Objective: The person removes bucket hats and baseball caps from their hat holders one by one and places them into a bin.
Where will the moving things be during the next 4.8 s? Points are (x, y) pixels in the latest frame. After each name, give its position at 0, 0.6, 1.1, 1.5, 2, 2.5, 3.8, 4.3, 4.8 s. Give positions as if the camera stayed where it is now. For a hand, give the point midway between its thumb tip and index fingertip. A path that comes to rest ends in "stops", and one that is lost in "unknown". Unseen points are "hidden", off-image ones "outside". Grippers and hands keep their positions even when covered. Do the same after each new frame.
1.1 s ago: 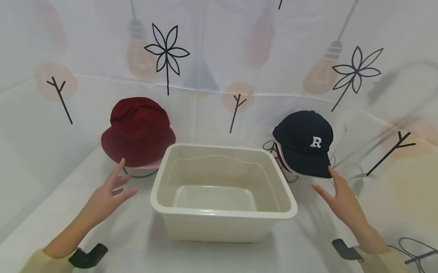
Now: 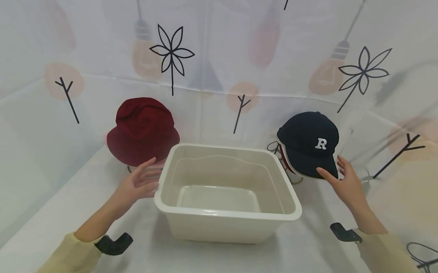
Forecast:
right hand: (338, 163) (340, 152) (342, 143) (342, 137) (339, 132) (337, 132) (337, 134) (343, 134) (347, 129)

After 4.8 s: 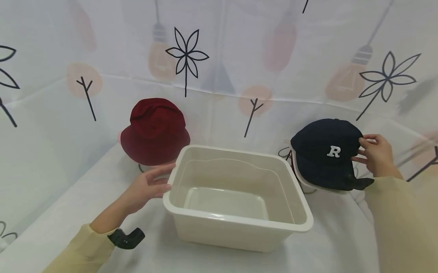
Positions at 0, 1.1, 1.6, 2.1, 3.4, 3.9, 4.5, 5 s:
navy baseball cap with white R: (326, 152) (334, 138) (342, 129) (348, 124) (350, 112) (326, 122) (299, 133) (271, 144)
right hand: (366, 137) (379, 123) (396, 112) (406, 110) (419, 96) (393, 105) (358, 111) (325, 119)

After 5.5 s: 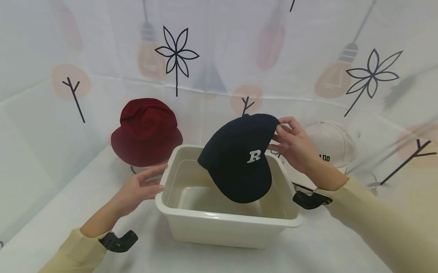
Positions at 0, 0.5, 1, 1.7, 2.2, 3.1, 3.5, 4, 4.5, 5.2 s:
navy baseball cap with white R: (239, 155) (226, 174) (225, 187) (214, 196) (211, 196) (216, 197) stops
right hand: (283, 126) (258, 136) (239, 154) (232, 170) (227, 197) (225, 180) (242, 180) (276, 199) (300, 201) (320, 174)

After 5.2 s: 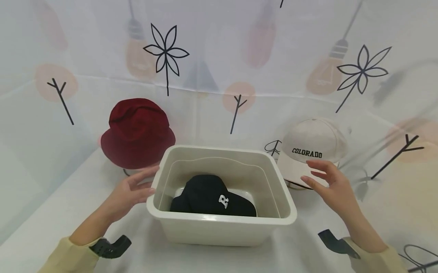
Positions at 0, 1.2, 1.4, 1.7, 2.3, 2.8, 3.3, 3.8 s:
white COLORADO baseball cap: (311, 151) (311, 151) (311, 151) (311, 151) (308, 153) (310, 151) (314, 145) (316, 139)
right hand: (312, 172) (337, 135) (338, 133) (339, 134) (343, 140) (345, 136) (349, 125) (350, 116)

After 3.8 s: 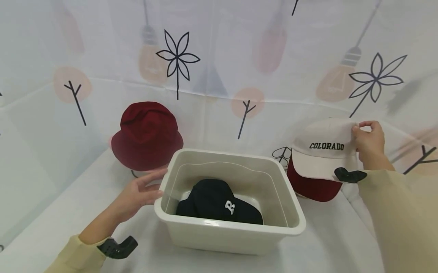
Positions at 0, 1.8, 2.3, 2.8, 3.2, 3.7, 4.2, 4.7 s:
white COLORADO baseball cap: (327, 146) (332, 122) (336, 107) (317, 114) (298, 126) (278, 142) (251, 159) (229, 176)
right hand: (363, 124) (377, 105) (390, 88) (370, 87) (353, 95) (327, 110) (291, 122) (262, 136)

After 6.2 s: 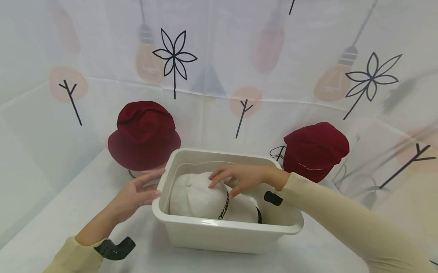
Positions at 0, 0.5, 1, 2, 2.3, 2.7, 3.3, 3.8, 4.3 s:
right hand: (226, 193) (208, 199) (209, 193) (264, 185) (280, 189) (297, 191) (317, 187) (328, 178) (337, 166)

